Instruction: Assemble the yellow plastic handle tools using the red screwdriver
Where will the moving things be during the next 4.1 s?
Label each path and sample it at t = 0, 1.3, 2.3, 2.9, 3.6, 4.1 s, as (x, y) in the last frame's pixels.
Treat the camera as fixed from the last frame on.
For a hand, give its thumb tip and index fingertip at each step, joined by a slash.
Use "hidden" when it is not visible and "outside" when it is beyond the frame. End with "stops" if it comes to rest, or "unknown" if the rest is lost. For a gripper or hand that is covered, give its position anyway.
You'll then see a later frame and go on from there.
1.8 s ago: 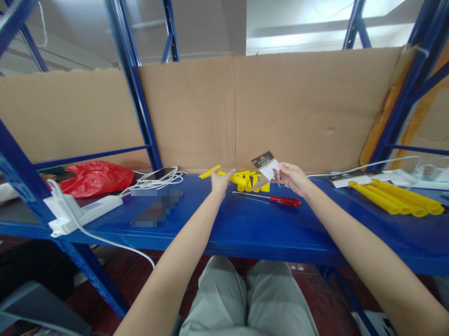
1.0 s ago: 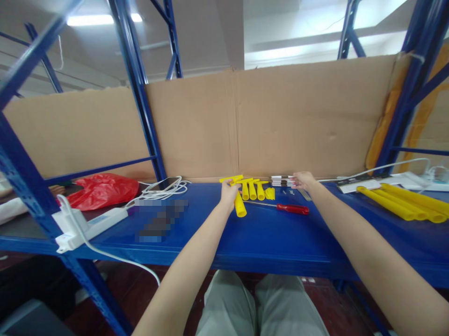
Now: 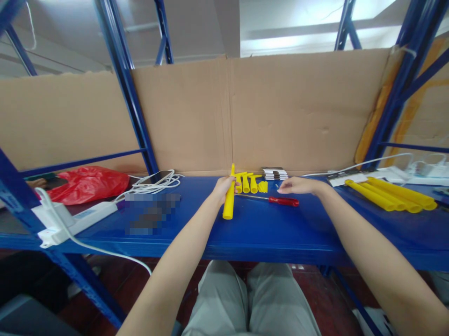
yellow plastic T-handle tool: (229, 197) (221, 201) stops
red screwdriver: (274, 200) (271, 185) stops
left hand: (237, 178)/(237, 177) (231, 191)/(233, 187) stops
right hand: (277, 193)/(281, 195) (275, 189)/(275, 187) stops

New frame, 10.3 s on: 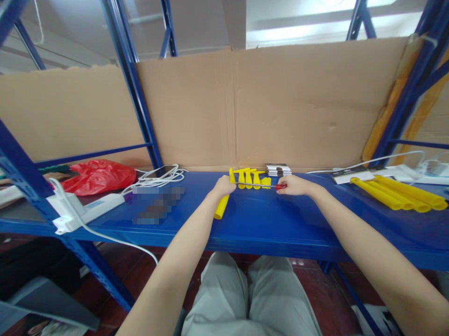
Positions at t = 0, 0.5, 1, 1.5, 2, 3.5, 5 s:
yellow plastic T-handle tool: (224, 199) (224, 199) (226, 198) (238, 198) (238, 198) (232, 199) (233, 200)
left hand: (233, 185)/(235, 184) (233, 185)/(234, 184) (235, 183)/(238, 181) (252, 190)/(253, 191) (253, 191)/(251, 193) (243, 186)/(248, 185) (247, 188)/(250, 189)
right hand: (278, 191)/(282, 192) (281, 191)/(283, 192) (274, 200)/(279, 198) (259, 185)/(259, 186) (261, 184)/(260, 185) (285, 173)/(283, 175) (294, 181)/(291, 183)

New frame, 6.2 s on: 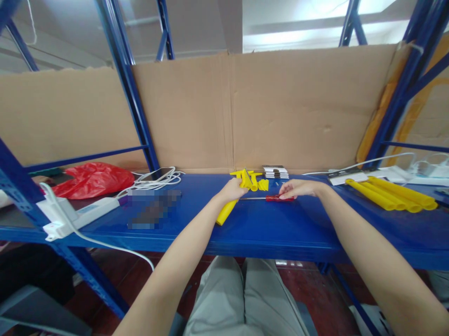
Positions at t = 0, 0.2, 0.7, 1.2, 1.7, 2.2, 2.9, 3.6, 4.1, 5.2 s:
yellow plastic T-handle tool: (231, 203) (234, 200) (268, 190) (255, 185) (217, 188) (216, 197) (216, 198) stops
red screwdriver: (270, 199) (270, 199) (270, 199) (270, 199) (270, 199) (270, 199) (268, 199) (270, 181) stops
left hand: (245, 190)/(250, 189) (251, 185)/(251, 188) (275, 177)/(279, 180) (262, 171)/(265, 174) (222, 174)/(226, 173) (220, 183)/(215, 175) (221, 184)/(217, 177) (223, 182)/(220, 177) (227, 182)/(225, 177) (227, 184)/(224, 178)
right hand: (280, 199)/(281, 199) (279, 191)/(284, 194) (288, 186)/(290, 190) (287, 188)/(278, 191) (275, 187)/(272, 192) (279, 181)/(275, 184) (271, 200)/(271, 199) (270, 186)/(274, 182) stops

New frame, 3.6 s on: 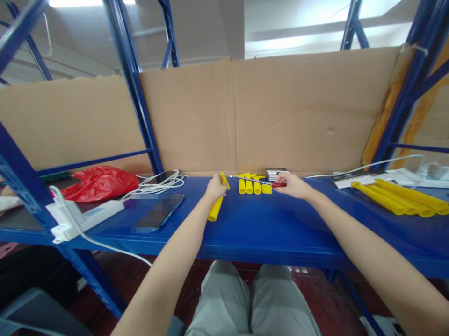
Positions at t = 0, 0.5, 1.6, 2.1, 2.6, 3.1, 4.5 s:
right hand: (273, 189)/(278, 184) (273, 188)/(277, 185) (273, 189)/(276, 186) (275, 189)/(276, 187) (275, 188)/(276, 189) (275, 188)/(276, 188) (273, 192)/(277, 195)

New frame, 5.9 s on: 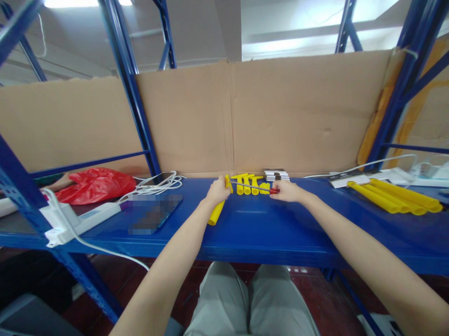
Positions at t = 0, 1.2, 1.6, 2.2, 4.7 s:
red screwdriver: (272, 191) (272, 190) (275, 193) (268, 201) (270, 186)
right hand: (272, 195)/(275, 194) (273, 193)/(274, 195) (275, 198)/(276, 199) (254, 197)/(253, 194) (271, 191)/(272, 186)

